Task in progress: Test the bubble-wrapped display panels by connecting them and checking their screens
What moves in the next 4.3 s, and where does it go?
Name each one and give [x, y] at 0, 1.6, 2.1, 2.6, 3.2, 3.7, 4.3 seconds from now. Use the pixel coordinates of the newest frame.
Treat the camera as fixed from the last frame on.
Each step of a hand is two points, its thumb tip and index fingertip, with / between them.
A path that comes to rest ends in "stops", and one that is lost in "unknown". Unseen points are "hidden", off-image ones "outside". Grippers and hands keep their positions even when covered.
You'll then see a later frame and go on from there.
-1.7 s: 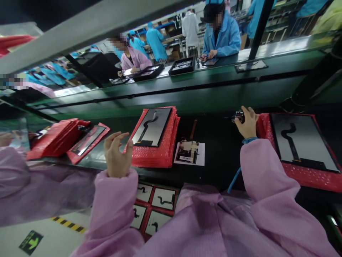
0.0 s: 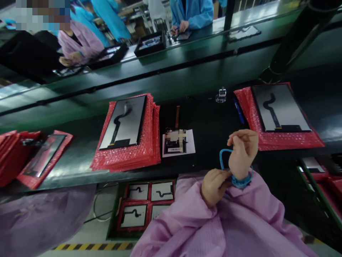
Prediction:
display panel with black flex cable: [279, 108] [292, 124] [255, 130] [221, 133] [222, 131] [229, 132] [217, 128]
red bubble-wrap sleeve: [279, 115] [289, 133] [251, 137] [221, 138] [221, 138] [226, 138] [218, 133]
left hand: [232, 181]/[235, 175] [271, 132]/[262, 131] [238, 156]/[227, 142] [212, 162]/[206, 148] [211, 165]/[206, 150] [216, 170]/[209, 153] [209, 163]/[198, 145]
right hand: [234, 137]/[239, 135] [315, 160]/[319, 168] [275, 158]/[278, 143] [242, 145]/[241, 137] [243, 144]/[243, 135] unknown

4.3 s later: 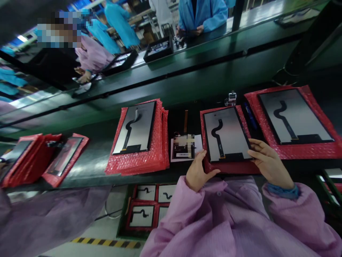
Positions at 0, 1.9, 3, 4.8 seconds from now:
blue pen: [251, 116] [312, 160] [245, 156] [331, 153]
left hand: [219, 169]/[207, 151] [195, 168]/[199, 176] [212, 160]/[212, 159] [211, 160]/[211, 160]
right hand: [246, 149]/[247, 140] [302, 156]/[272, 156] [229, 149]/[237, 158] [291, 134]/[298, 135]

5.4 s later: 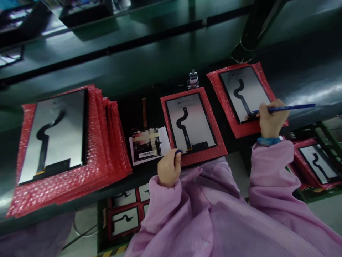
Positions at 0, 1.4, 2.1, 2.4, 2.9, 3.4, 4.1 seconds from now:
blue pen: [283, 109] [216, 161] [210, 102] [217, 106] stops
orange ribbon cable of the test board: [144, 113] [144, 113] [144, 113] [139, 112] [131, 105] [148, 116] [158, 123]
left hand: [179, 154]/[179, 152] [194, 175]/[199, 177] [150, 115]/[142, 108] [146, 114]/[133, 99] [135, 102]/[141, 106] [152, 111]/[158, 116] [160, 123]/[163, 127]
right hand: [260, 106]/[266, 112] [191, 163]/[183, 166] [204, 110]/[208, 100] [179, 123]/[179, 108] [179, 124]/[176, 109] [167, 115]/[164, 121] [166, 124]/[173, 128]

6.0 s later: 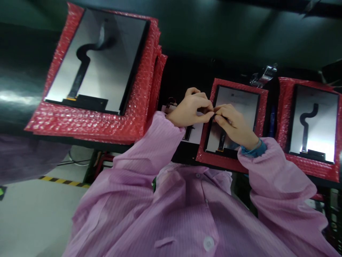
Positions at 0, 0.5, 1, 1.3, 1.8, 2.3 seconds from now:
orange ribbon cable of the test board: [209, 110] [209, 110] [205, 103] [199, 103] stops
left hand: [211, 113]/[208, 115] [211, 112]/[207, 115] [214, 102]/[210, 100] [188, 129]/[189, 120] [187, 139]/[191, 127] [211, 152]/[216, 140]
right hand: [214, 117]/[215, 123] [214, 116]/[215, 123] [227, 107]/[217, 106] [247, 94]/[238, 98] [277, 100]/[265, 103] [250, 150]/[252, 140]

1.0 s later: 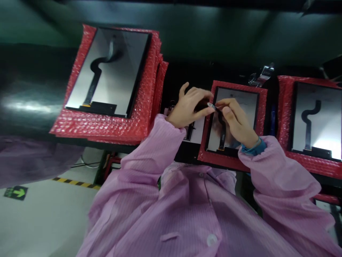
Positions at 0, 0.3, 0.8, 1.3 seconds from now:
left hand: [212, 103]/[209, 101] [189, 129]/[189, 121] [189, 139]/[192, 128] [212, 151]/[216, 140]
right hand: [224, 107]/[216, 107] [243, 94]/[235, 98] [272, 99]/[262, 101] [250, 148]/[253, 138]

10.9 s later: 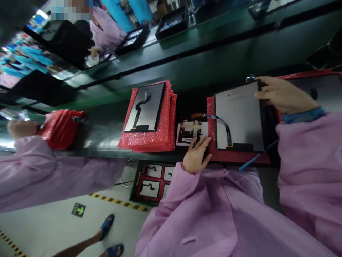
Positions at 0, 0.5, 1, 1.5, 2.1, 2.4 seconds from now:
display panel with black flex cable: [239, 118] [235, 124] stops
orange ribbon cable of the test board: [198, 116] [198, 116] [201, 116] [205, 120] stops
left hand: [210, 154]/[212, 137] [210, 154]/[219, 146] [201, 123]/[206, 121] [205, 118]/[205, 122] [208, 119]/[208, 124] [208, 120]/[207, 125]
right hand: [254, 93]/[247, 84] [257, 115]/[248, 114] [241, 173]/[238, 174] [213, 120]/[212, 123] [211, 121]/[213, 122] [211, 122]/[213, 124]

